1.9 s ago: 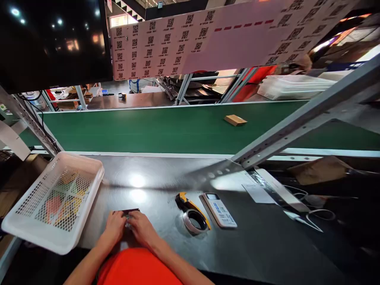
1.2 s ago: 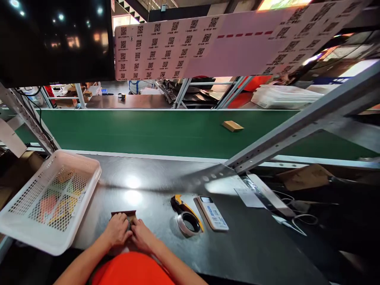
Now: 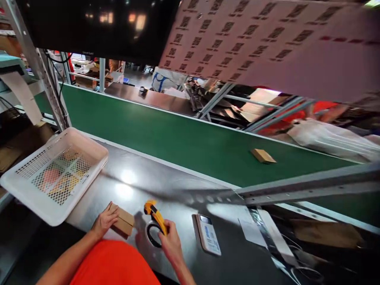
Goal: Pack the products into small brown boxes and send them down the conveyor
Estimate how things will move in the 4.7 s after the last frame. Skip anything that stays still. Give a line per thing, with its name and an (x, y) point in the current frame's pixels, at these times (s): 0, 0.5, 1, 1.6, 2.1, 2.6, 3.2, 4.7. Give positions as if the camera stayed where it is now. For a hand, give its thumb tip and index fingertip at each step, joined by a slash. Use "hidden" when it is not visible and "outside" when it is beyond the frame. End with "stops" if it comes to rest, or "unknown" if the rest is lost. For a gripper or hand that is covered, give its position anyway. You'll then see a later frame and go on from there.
small brown cardboard box: (121, 221) (113, 221) (113, 224) (114, 227) (114, 227) (112, 228) (116, 224) (128, 223)
yellow tape dispenser: (156, 223) (124, 222) (124, 222) (121, 219) (119, 220) (119, 219) (122, 217) (148, 234)
left hand: (115, 218)/(120, 214) (106, 209)/(110, 206) unknown
right hand: (161, 232)/(159, 224) (133, 233)/(129, 221) (137, 238)/(127, 222) (135, 234)/(124, 219) (135, 233)/(122, 219) (134, 232)/(121, 218) (134, 231)/(123, 215) (158, 246)/(146, 231)

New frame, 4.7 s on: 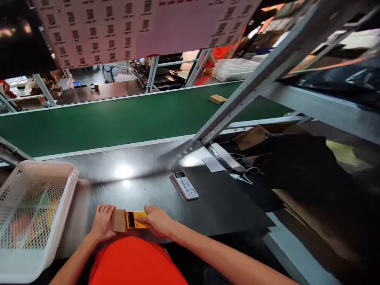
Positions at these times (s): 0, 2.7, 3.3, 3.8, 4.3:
small brown cardboard box: (120, 221) (123, 202) stops
yellow tape dispenser: (138, 220) (164, 200) stops
white shipping label: hidden (69, 195) (113, 223) (114, 224) (114, 219)
left hand: (122, 232)/(118, 208) (70, 202)/(73, 200) (102, 213)/(107, 211) (110, 216)/(112, 216) (109, 213)/(111, 215)
right hand: (150, 225)/(138, 218) (113, 209)/(109, 207) (106, 219)/(104, 224) (111, 216)/(106, 218) (109, 218)/(104, 218)

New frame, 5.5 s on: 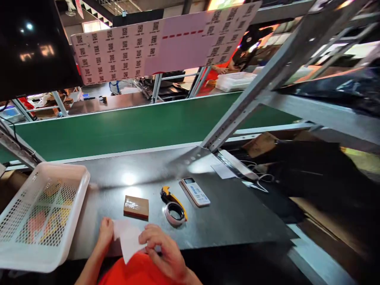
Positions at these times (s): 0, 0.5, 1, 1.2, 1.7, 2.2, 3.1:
white shipping label: (130, 238) (141, 211) (137, 210) stops
left hand: (112, 220)/(113, 223) (124, 224)/(129, 203) (121, 220)/(131, 203) (121, 220)/(130, 203) (122, 221)/(131, 202) (122, 224)/(131, 203) (121, 225)/(131, 203)
right hand: (148, 242)/(147, 246) (145, 201)/(146, 194) (144, 201)/(142, 194) (145, 201)/(142, 194) (141, 200)/(137, 192) (137, 204)/(137, 196) (133, 213)/(134, 199)

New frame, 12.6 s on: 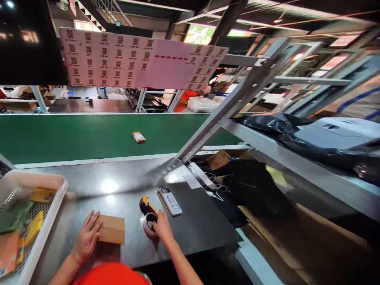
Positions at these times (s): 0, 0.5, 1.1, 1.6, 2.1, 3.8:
yellow tape dispenser: (149, 217) (122, 221) (113, 230) (113, 231) (119, 225) (109, 222)
left hand: (96, 232)/(102, 220) (98, 233)/(104, 219) (92, 218)/(99, 227) (100, 220)/(99, 228) (90, 208)/(90, 215) (106, 199)/(109, 213)
right hand: (156, 221)/(154, 212) (135, 227)/(123, 209) (130, 235)/(115, 223) (128, 239)/(113, 227) (131, 235)/(118, 222) (118, 233)/(111, 220)

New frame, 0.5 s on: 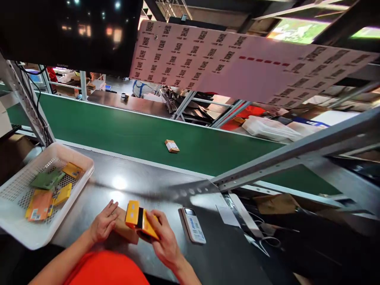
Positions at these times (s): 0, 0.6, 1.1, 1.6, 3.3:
yellow tape dispenser: (141, 222) (130, 226) (128, 227) (135, 224) (129, 217)
left hand: (112, 222)/(121, 212) (112, 207)/(116, 217) (117, 212)/(116, 219) (109, 197)/(108, 202) (125, 195)/(125, 208)
right hand: (153, 234)/(145, 211) (145, 239)/(133, 221) (142, 241)/(130, 223) (145, 239)/(135, 221) (134, 231)/(129, 216)

